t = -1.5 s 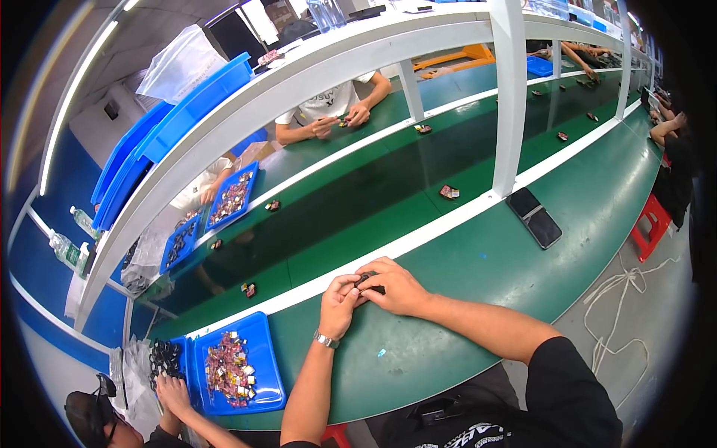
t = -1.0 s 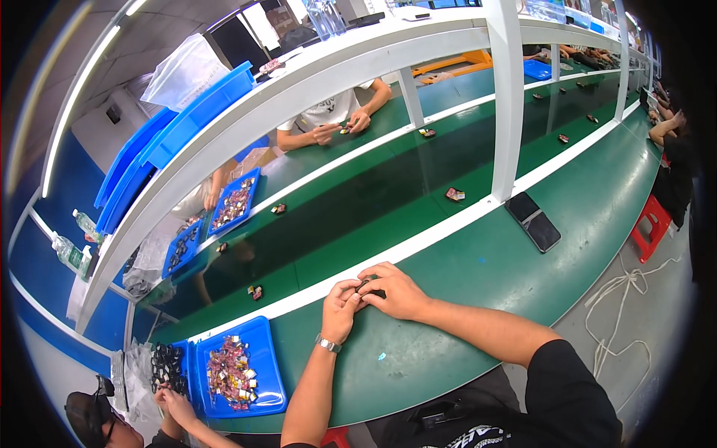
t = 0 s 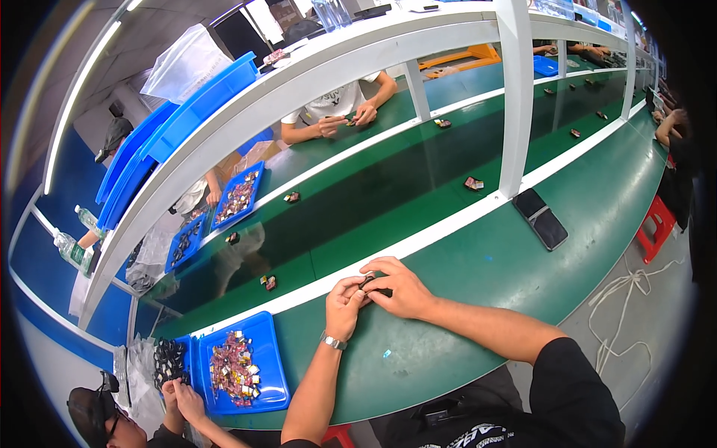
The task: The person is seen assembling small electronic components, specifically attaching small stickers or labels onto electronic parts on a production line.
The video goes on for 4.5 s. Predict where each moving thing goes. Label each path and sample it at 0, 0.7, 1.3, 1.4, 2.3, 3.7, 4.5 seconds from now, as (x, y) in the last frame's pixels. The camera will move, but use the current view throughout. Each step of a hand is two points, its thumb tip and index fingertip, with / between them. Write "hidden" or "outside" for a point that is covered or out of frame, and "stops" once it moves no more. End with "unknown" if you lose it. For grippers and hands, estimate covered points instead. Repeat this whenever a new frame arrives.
small circuit board assembly: (372, 284) (376, 284) (361, 296) (355, 298) (356, 304) (381, 257) (381, 257)
small circuit board assembly: (268, 282) (268, 282) (268, 282) (268, 282) (268, 282) (268, 282) (309, 285)
right hand: (372, 294)/(368, 287) (372, 293)/(366, 288) (376, 290)/(372, 284) (375, 290)/(372, 284) (369, 289)/(367, 282) (394, 260)/(367, 247) (393, 270)/(365, 257)

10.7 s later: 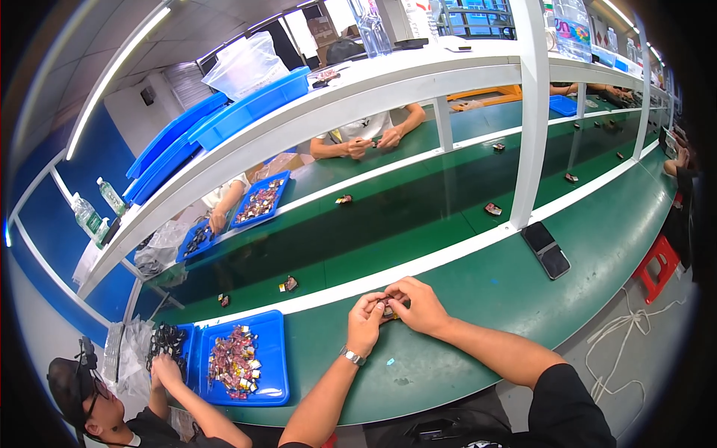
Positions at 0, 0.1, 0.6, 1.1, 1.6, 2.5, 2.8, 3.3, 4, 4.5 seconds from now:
small circuit board assembly: (389, 310) (388, 311) (389, 307) (389, 307) (425, 265) (431, 232) stops
small circuit board assembly: (288, 284) (288, 284) (288, 284) (288, 284) (288, 284) (230, 325) (243, 332) (387, 348) (374, 325) (351, 326)
right hand: (391, 303)/(389, 295) (391, 303)/(389, 295) (391, 303)/(390, 293) (390, 304)/(389, 295) (425, 258)/(428, 252) (331, 274)/(333, 251) (373, 273)/(372, 247) (395, 311)/(381, 280) (393, 312)/(390, 305) (395, 313)/(391, 308)

